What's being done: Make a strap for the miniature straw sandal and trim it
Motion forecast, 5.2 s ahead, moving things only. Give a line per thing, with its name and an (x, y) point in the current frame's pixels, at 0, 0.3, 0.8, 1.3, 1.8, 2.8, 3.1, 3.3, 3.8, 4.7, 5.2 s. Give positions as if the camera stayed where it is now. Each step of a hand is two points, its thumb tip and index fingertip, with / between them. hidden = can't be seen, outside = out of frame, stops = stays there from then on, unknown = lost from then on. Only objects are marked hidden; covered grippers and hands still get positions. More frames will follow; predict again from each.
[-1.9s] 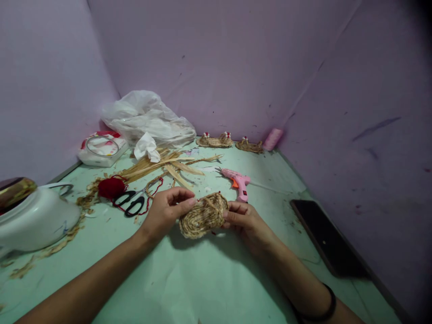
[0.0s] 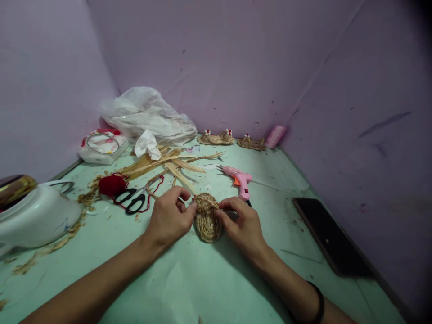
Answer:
miniature woven straw sandal: (207, 218) (209, 219) (207, 220) (204, 215) (204, 217) (206, 210) (201, 210) stops
crumpled white tissue: (147, 146) (147, 146) (147, 146) (147, 146) (147, 146) (147, 146) (147, 146) (147, 146) (147, 146) (170, 215) (149, 230)
left hand: (195, 205)/(190, 202) (201, 208)/(199, 207) (200, 206)/(199, 202) (183, 193)/(183, 194) (191, 203)/(191, 199) (195, 201)/(193, 194) (185, 194)/(187, 191) (158, 175)/(160, 168) (60, 141)/(63, 139) (157, 221)/(172, 208) (156, 206)/(149, 229)
right hand: (218, 212)/(217, 211) (217, 211)/(213, 209) (210, 203)/(212, 205) (210, 198)/(207, 198) (221, 201)/(219, 195) (227, 203)/(221, 187) (247, 192)/(244, 175) (254, 185)/(255, 171) (167, 191)/(158, 184) (150, 235)/(132, 220) outside/(148, 246)

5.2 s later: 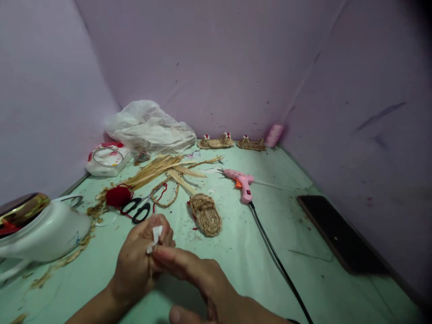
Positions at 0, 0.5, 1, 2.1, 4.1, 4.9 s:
crumpled white tissue: (155, 238) (183, 246) (177, 264) (180, 239) (143, 160) (143, 160)
left hand: (159, 215)/(154, 237) (189, 253)/(199, 245) (186, 242)/(178, 268) (186, 243)/(184, 236) (188, 202)/(182, 215) (191, 213)/(194, 218)
right hand: outside/(153, 254) (198, 255)/(184, 229) (194, 262)/(180, 236) (196, 250)/(183, 238) unknown

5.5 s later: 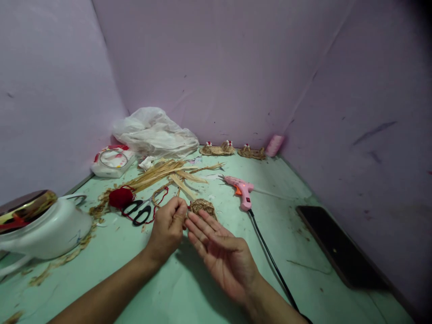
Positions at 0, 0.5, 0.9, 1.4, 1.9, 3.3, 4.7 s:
miniature woven straw sandal: (203, 210) (203, 210) (203, 210) (210, 212) (236, 202) (221, 212) (205, 219)
bunch of dried straw strips: (160, 171) (160, 171) (160, 171) (160, 171) (160, 171) (168, 160) (156, 171)
braided straw cord: (179, 189) (179, 189) (179, 189) (179, 189) (179, 189) (182, 180) (212, 180)
left hand: (185, 205)/(183, 217) (158, 183)/(151, 199) (180, 207)/(174, 218) (194, 218)/(199, 221) (191, 218)/(194, 223) (162, 169)/(161, 173) (205, 220)/(205, 222)
right hand: (209, 238)/(203, 213) (244, 204)/(248, 193) (225, 214)/(228, 204) (219, 216)/(223, 199) (243, 211)/(237, 196) (225, 229)/(213, 210) (208, 237)/(207, 205)

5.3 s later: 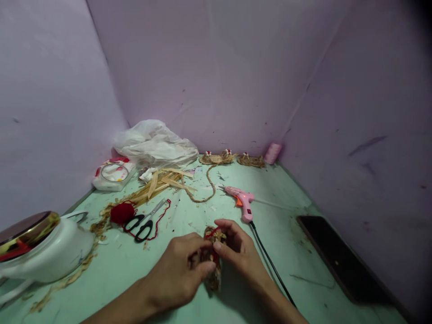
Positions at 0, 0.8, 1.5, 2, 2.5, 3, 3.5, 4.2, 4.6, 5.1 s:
miniature woven straw sandal: (214, 257) (202, 233) (213, 234) (216, 235) (224, 234) (230, 231) (197, 261) (200, 254) stops
left hand: (210, 262)/(214, 260) (188, 224)/(184, 227) (196, 233)/(193, 232) (196, 231)/(192, 240) (188, 226)/(188, 230) (179, 226)/(177, 228) (198, 250)/(205, 239) (202, 247)/(206, 236) (205, 246)/(207, 235) (204, 250)/(207, 234)
right hand: (211, 243)/(214, 225) (213, 242)/(211, 223) (214, 256)/(215, 211) (222, 255)/(218, 212) (225, 225)/(219, 219) (236, 222)/(230, 214) (192, 323)/(198, 236) (215, 240)/(215, 236) (215, 246)/(207, 236) (213, 246)/(209, 235)

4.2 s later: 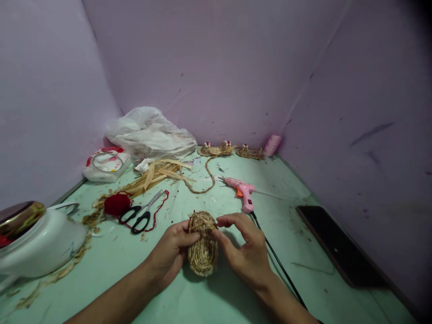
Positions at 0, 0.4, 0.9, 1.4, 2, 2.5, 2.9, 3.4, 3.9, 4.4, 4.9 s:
miniature woven straw sandal: (203, 244) (201, 243) (201, 246) (203, 245) (201, 244) (200, 245) (202, 242) (214, 240) (212, 242) (212, 247) (212, 247)
left hand: (204, 237)/(207, 226) (207, 236)/(209, 225) (206, 240)/(209, 224) (207, 239)/(210, 225) (203, 238)/(205, 224) (205, 241)/(207, 227) (207, 235)/(210, 225) (199, 230)/(196, 215) (200, 235)/(200, 223) (204, 241)/(211, 238) (200, 236)/(202, 241)
right hand: (218, 230)/(217, 225) (219, 236)/(210, 225) (215, 236)/(211, 224) (218, 231)/(212, 227) (219, 232)/(210, 225) (224, 236)/(210, 229) (213, 235)/(213, 217) (218, 224)/(217, 215) (216, 230)/(212, 223) (216, 228)/(211, 228) (218, 231)/(207, 227)

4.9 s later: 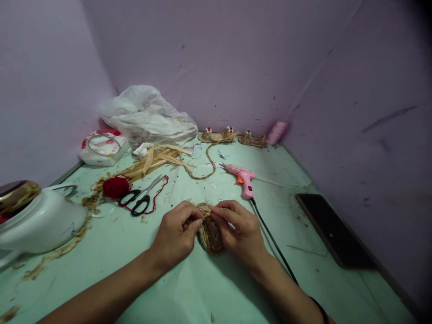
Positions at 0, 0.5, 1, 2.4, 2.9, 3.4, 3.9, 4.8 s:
miniature woven straw sandal: (211, 229) (210, 230) (215, 229) (212, 233) (212, 232) (210, 230) (210, 219) (205, 205)
left hand: (199, 219)/(202, 223) (201, 220)/(201, 218) (204, 216)/(203, 212) (206, 211)/(205, 215) (202, 214)/(203, 220) (203, 216)/(202, 219) (193, 202)/(187, 194) (202, 211)/(194, 199)
right hand: (218, 215)/(207, 211) (217, 216)/(208, 209) (221, 220)/(217, 215) (218, 218)/(211, 209) (214, 216)/(210, 212) (218, 219)/(215, 206) (219, 214)/(222, 205) (223, 206)/(223, 196)

